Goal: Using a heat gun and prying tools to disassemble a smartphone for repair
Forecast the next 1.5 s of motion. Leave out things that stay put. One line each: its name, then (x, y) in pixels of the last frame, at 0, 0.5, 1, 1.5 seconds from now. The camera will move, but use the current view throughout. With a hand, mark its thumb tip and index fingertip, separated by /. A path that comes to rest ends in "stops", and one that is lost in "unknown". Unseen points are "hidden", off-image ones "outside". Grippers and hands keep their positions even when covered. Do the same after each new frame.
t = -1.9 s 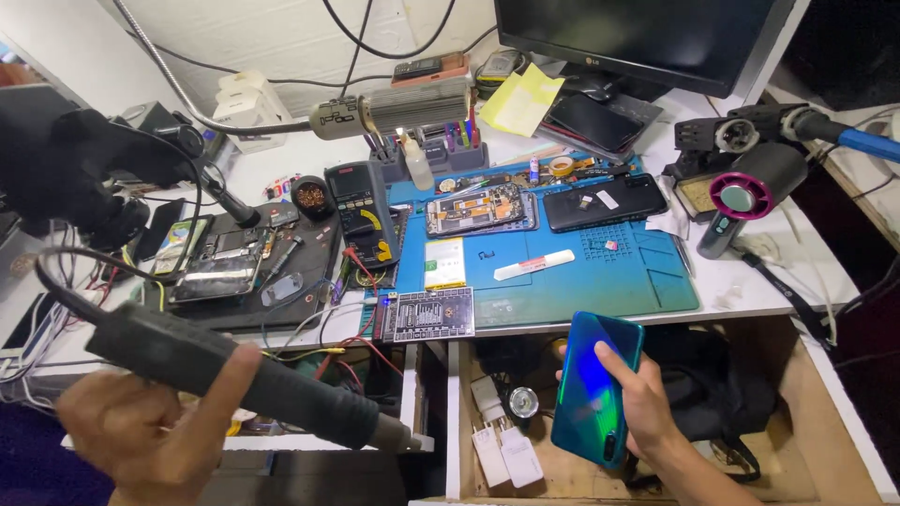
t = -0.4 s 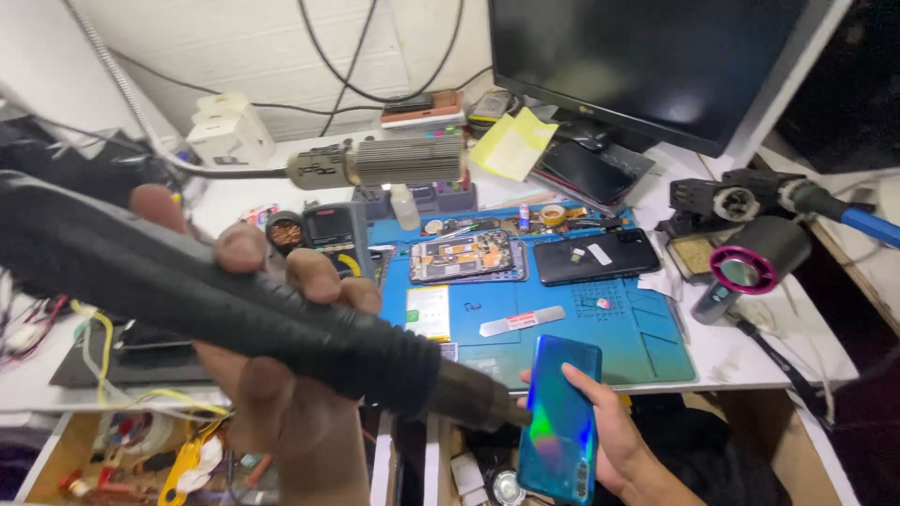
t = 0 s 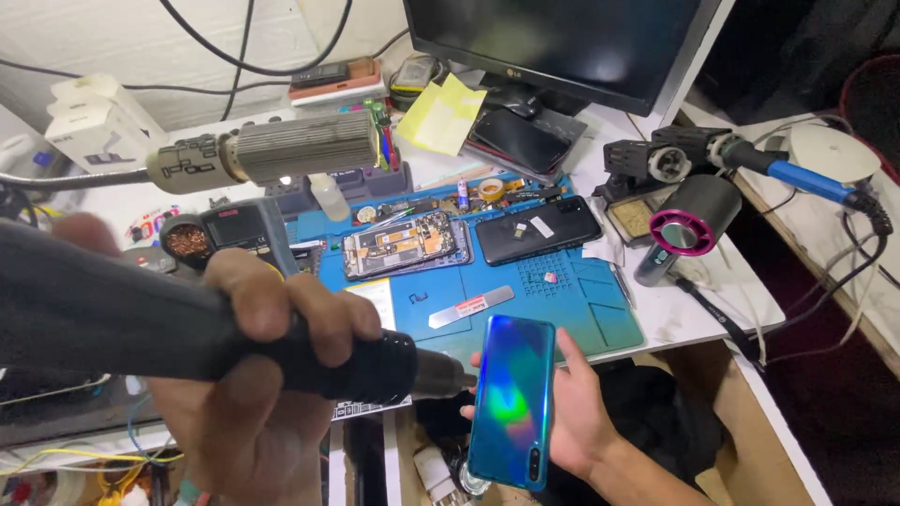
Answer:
black heat gun: (211, 337) (262, 325) (336, 368) (368, 318)
iridescent teal smartphone: (513, 402) (504, 426) (501, 441) (498, 437)
left hand: (261, 366)/(102, 240) (417, 380)/(388, 322) (477, 383)/(473, 377) (457, 368)/(461, 359)
right hand: (558, 327)/(484, 340) (539, 347)/(464, 373) (532, 358)/(459, 397) (531, 361)/(457, 404)

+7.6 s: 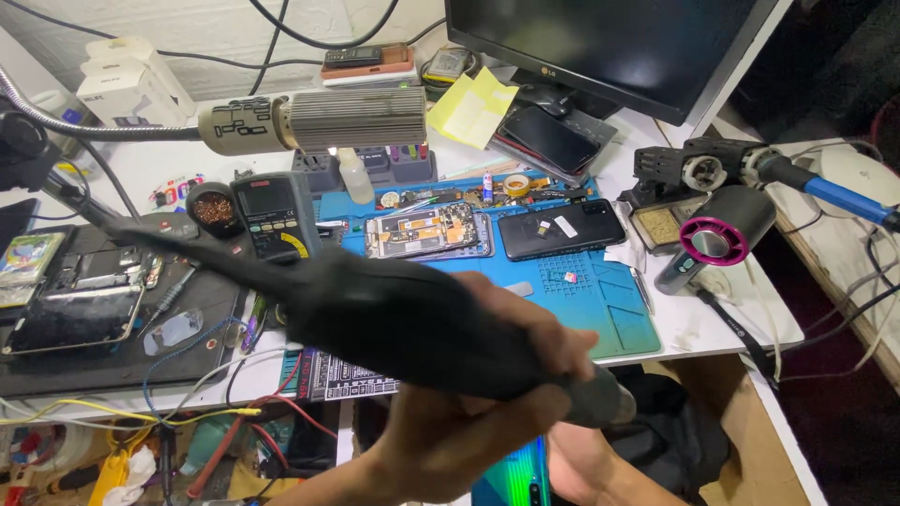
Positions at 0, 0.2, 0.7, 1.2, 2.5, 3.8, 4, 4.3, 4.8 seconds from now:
black heat gun: (436, 335) (319, 316) (436, 315) (427, 281) (455, 278) (489, 301) (461, 287) (416, 278) (447, 292)
iridescent teal smartphone: (513, 464) (517, 423) (522, 429) (521, 421) (544, 396) (562, 375) (540, 402) (525, 422) (544, 397)
left hand: (556, 391)/(549, 353) (477, 321)/(459, 296) (540, 344)/(540, 330) (505, 310)/(511, 305) (530, 337)/(532, 325) (547, 364)/(546, 331) (534, 351)/(537, 336) (511, 331)/(514, 317) (528, 350)/(528, 334)
right hand: (530, 430)/(474, 428) (551, 357)/(482, 367) (564, 358)/(515, 353) (568, 352)/(491, 373) (602, 337)/(540, 332) (618, 323)/(555, 312) (595, 340)/(537, 328) (577, 355)/(506, 360) (601, 338)/(550, 327)

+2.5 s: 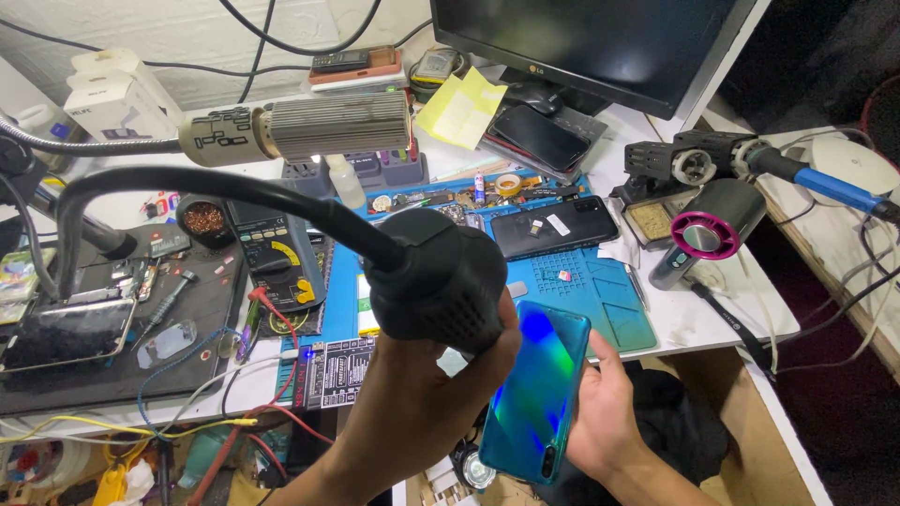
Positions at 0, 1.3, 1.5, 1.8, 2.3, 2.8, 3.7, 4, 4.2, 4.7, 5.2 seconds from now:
black heat gun: (436, 278) (470, 300) (441, 288) (395, 280) (427, 293) (484, 323) (362, 274) (399, 287) (447, 300) (451, 310) (407, 287)
iridescent teal smartphone: (536, 394) (553, 371) (532, 400) (517, 420) (537, 394) (577, 356) (508, 434) (528, 407) (551, 377) (555, 365) (515, 402)
left hand: (511, 335)/(515, 323) (529, 362)/(528, 329) (516, 349)/(518, 334) (491, 329)/(494, 316) (509, 349)/(508, 332) (532, 387)/(530, 363) (474, 327)/(476, 315) (500, 341)/(499, 333) (524, 360)/(525, 342) (533, 360)/(533, 343) (511, 326)/(508, 317)
right hand: (592, 332)/(531, 330) (607, 318)/(545, 309) (585, 336)/(527, 326) (568, 351)/(498, 359) (592, 334)/(541, 324) (635, 310)/(589, 292) (556, 364)/(485, 374) (580, 344)/(523, 335) (607, 322)/(545, 315) (614, 317)/(559, 304) (569, 344)/(518, 333)

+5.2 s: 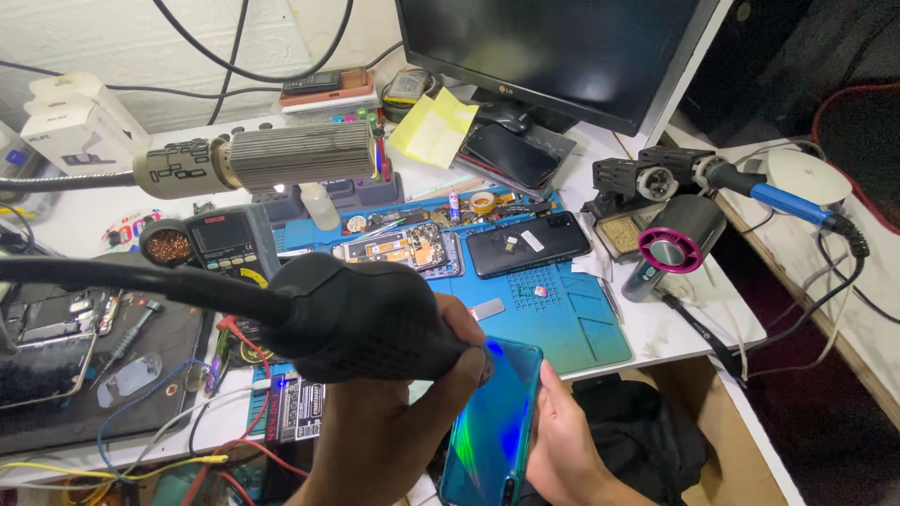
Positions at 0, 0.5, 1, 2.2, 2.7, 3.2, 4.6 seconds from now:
black heat gun: (370, 322) (443, 332) (371, 304) (428, 319) (374, 308) (374, 309) (386, 317)
iridescent teal smartphone: (492, 426) (547, 367) (504, 409) (552, 359) (496, 422) (501, 416) (509, 406)
left hand: (477, 357)/(473, 349) (498, 393)/(490, 357) (474, 348)/(474, 351) (501, 366)/(503, 361) (469, 357)/(471, 345) (469, 356)/(468, 347) (477, 347)/(474, 349)
right hand: (543, 364)/(493, 354) (609, 326)/(574, 305) (558, 352)/(507, 338) (617, 321)/(574, 296) (549, 362)/(492, 355) (556, 359)/(510, 344) (567, 351)/(525, 334)

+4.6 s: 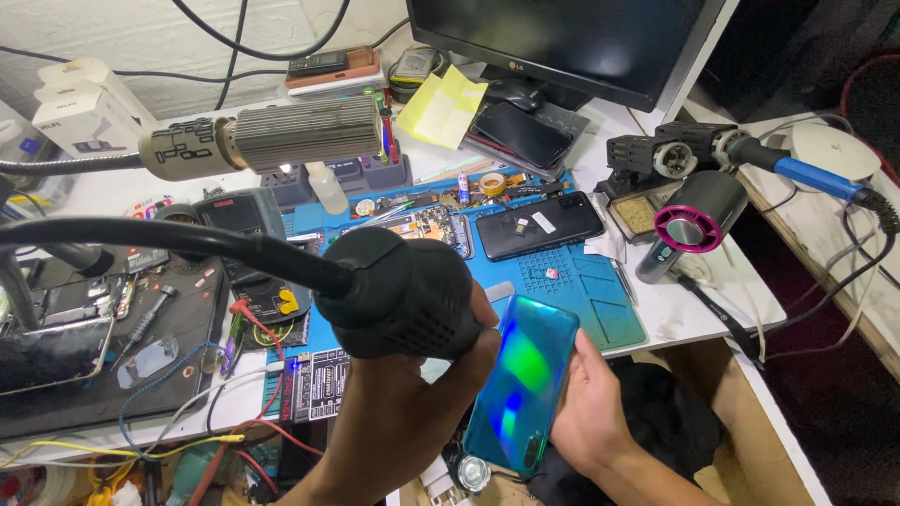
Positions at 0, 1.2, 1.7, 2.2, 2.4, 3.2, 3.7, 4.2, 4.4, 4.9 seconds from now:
black heat gun: (398, 295) (238, 360) (160, 361) (209, 357) (217, 357) (346, 337) (380, 319) (402, 323) (410, 324) (431, 314)
iridescent teal smartphone: (522, 387) (517, 387) (524, 374) (530, 411) (532, 411) (512, 389) (508, 392) (536, 361) (548, 354) (565, 338)
left hand: (491, 326)/(487, 327) (370, 332)/(245, 307) (196, 358)/(43, 353) (256, 350)/(121, 347) (260, 345)/(125, 341) (473, 318)/(467, 299) (487, 314)/(485, 299) (504, 327)/(502, 311) (510, 330)/(506, 322) (513, 336)/(511, 326)
right hand: (581, 332)/(538, 316) (572, 329)/(518, 319) (559, 323)/(523, 313) (514, 373)/(522, 336) (517, 370)/(522, 337) (531, 344)/(524, 320) (528, 348)/(525, 315) (564, 327)/(562, 301) (580, 321)/(582, 293) (604, 308)/(605, 280)

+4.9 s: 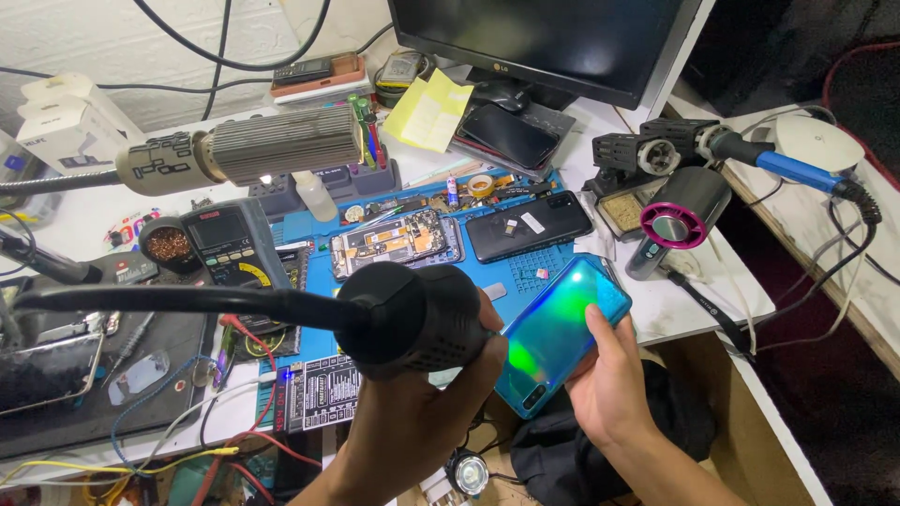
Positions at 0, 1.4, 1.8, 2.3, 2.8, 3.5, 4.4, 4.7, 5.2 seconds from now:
black heat gun: (413, 320) (354, 326) (347, 329) (379, 334) (379, 334) (340, 341) (401, 346) (351, 345) (368, 347)
iridescent teal smartphone: (555, 337) (493, 409) (503, 392) (552, 345) (540, 358) (485, 424) (544, 358) (501, 403) (515, 388)
left hand: (496, 340)/(494, 329) (468, 332)/(470, 319) (466, 336)/(467, 321) (486, 344)/(489, 342) (486, 345)/(489, 342) (463, 340)/(465, 331) (496, 356)/(495, 349) (475, 349)/(472, 335) (480, 349)/(479, 342)
right hand: (593, 306)/(594, 278) (518, 366)/(511, 331) (530, 353)/(524, 321) (581, 315)/(579, 290) (569, 324)/(566, 304) (504, 382)/(500, 347) (574, 323)/(570, 301) (525, 362)/(519, 327) (536, 350)/(534, 322)

